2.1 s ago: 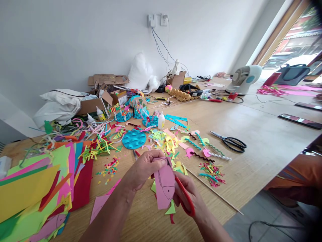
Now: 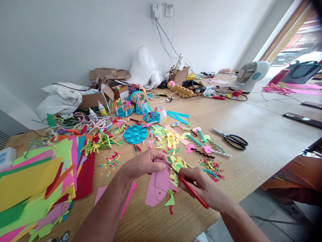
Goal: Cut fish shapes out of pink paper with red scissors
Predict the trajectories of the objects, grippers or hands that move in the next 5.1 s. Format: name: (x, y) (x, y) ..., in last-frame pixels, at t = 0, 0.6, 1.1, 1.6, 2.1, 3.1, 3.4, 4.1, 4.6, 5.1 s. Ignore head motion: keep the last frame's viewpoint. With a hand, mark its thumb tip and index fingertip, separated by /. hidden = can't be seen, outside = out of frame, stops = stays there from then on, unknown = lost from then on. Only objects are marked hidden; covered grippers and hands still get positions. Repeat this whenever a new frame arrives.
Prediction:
pink paper with fish drawing: (159, 184) (158, 184) (163, 135) (142, 142) (143, 143) (144, 142) (143, 141) (146, 142) (147, 141) (149, 141)
red-handled scissors: (186, 184) (187, 184) (182, 160) (165, 167) (166, 166) (169, 167) (169, 167) (171, 170) (172, 171) (174, 173)
left hand: (166, 168)/(163, 169) (167, 169)/(164, 170) (166, 157)/(172, 143) (158, 139)/(155, 144) (158, 140)/(154, 137) (159, 142)/(158, 140) (159, 142)/(157, 140) (162, 143)/(160, 140) (162, 145)/(161, 144) (163, 147)/(164, 146)
right hand: (174, 183)/(188, 192) (176, 183)/(190, 191) (175, 149)/(173, 165) (157, 159)/(160, 175) (156, 156)/(158, 169) (160, 159)/(161, 171) (159, 159)/(162, 173) (162, 162)/(165, 173) (164, 163)/(167, 176) (163, 164)/(168, 177)

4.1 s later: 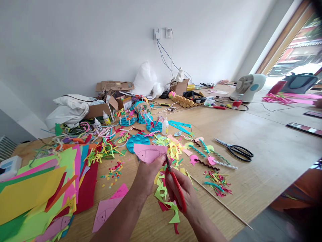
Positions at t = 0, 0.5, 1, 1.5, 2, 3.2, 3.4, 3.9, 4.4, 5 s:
pink paper with fish drawing: (150, 153) (151, 152) (153, 152) (153, 152) (154, 152) (155, 152) (157, 150) (158, 149) (158, 150) (162, 148)
red-handled scissors: (175, 182) (176, 184) (178, 186) (179, 188) stops
left hand: (165, 154)/(164, 151) (165, 156)/(164, 155) (167, 159)/(167, 157) (166, 161)/(168, 161) (166, 159)/(167, 157) (165, 165)/(168, 166) (166, 164)/(169, 166) (167, 162)/(168, 165) (167, 163)/(168, 166) (166, 164)/(170, 167)
right hand: (166, 174)/(169, 186) (167, 175)/(171, 188) (167, 176)/(172, 190) (169, 178)/(173, 194) (170, 178)/(173, 192) (169, 183)/(175, 198) (170, 182)/(177, 198) (170, 180)/(174, 196) (170, 181)/(176, 196) (171, 182)/(177, 197)

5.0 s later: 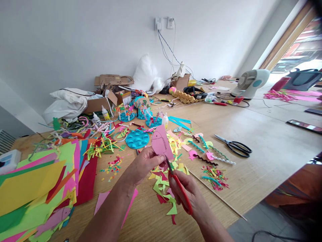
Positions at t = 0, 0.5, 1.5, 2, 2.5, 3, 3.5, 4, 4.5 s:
pink paper with fish drawing: (162, 143) (162, 144) (163, 147) (163, 147) (163, 148) (161, 148) (164, 148) (164, 152) (164, 152)
left hand: (165, 158)/(169, 161) (165, 158)/(169, 161) (164, 158)/(166, 164) (164, 157)/(164, 160) (165, 156)/(164, 162) (165, 153)/(163, 156) (169, 153)/(166, 153) (171, 155)/(168, 153) (172, 154)/(172, 152)
right hand: (170, 176)/(175, 191) (167, 176)/(176, 191) (167, 179)/(175, 191) (167, 177)/(175, 191) (168, 178)/(176, 193) (169, 177)/(172, 193) (171, 174)/(165, 190) (173, 172)/(168, 188) (173, 173)/(168, 187)

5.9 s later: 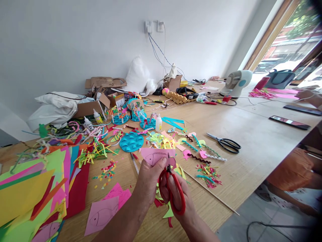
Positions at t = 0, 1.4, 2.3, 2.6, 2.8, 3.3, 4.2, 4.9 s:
red-handled scissors: (172, 186) (179, 189) (177, 187) (178, 187) (178, 187) (179, 191) (180, 191) (176, 191)
left hand: (168, 157)/(165, 154) (165, 156)/(164, 159) (165, 158)/(163, 158) (164, 158)/(163, 157) (165, 158)/(164, 157) (162, 164)/(165, 162) (163, 168)/(167, 168) (164, 159)/(160, 166)
right hand: (168, 174)/(165, 189) (169, 179)/(172, 194) (169, 178)/(171, 193) (169, 178)/(173, 194) (169, 178)/(173, 194) (169, 183)/(173, 198) (169, 187)/(178, 201) (168, 182)/(172, 198)

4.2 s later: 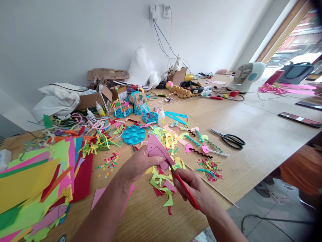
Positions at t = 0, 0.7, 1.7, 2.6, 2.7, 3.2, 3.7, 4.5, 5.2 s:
left hand: (165, 159)/(169, 160) (166, 151)/(162, 158) (171, 151)/(167, 155) (170, 152)/(167, 154) (169, 153)/(166, 155) (168, 154)/(168, 156) (168, 152)/(166, 154) (169, 155)/(170, 155) (164, 157)/(164, 158)
right hand: (170, 178)/(179, 191) (170, 173)/(173, 188) (172, 169)/(166, 181) (171, 170)/(168, 181) (171, 170)/(169, 182) (171, 171)/(171, 184) (170, 172)/(169, 184) (171, 173)/(174, 188) (170, 178)/(177, 193)

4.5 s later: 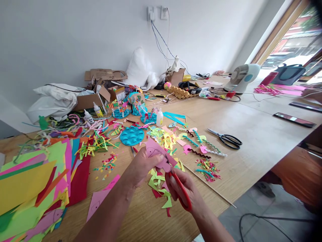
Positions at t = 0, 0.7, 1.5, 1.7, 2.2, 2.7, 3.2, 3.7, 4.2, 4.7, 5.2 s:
left hand: (167, 156)/(168, 157) (162, 159)/(162, 159) (165, 155)/(163, 159) (164, 154)/(164, 158) (167, 155)/(166, 161) (167, 155)/(166, 161) (167, 154)/(166, 161) (166, 156)/(169, 160) (164, 157)/(165, 160) (164, 154)/(164, 160) (164, 155)/(160, 161)

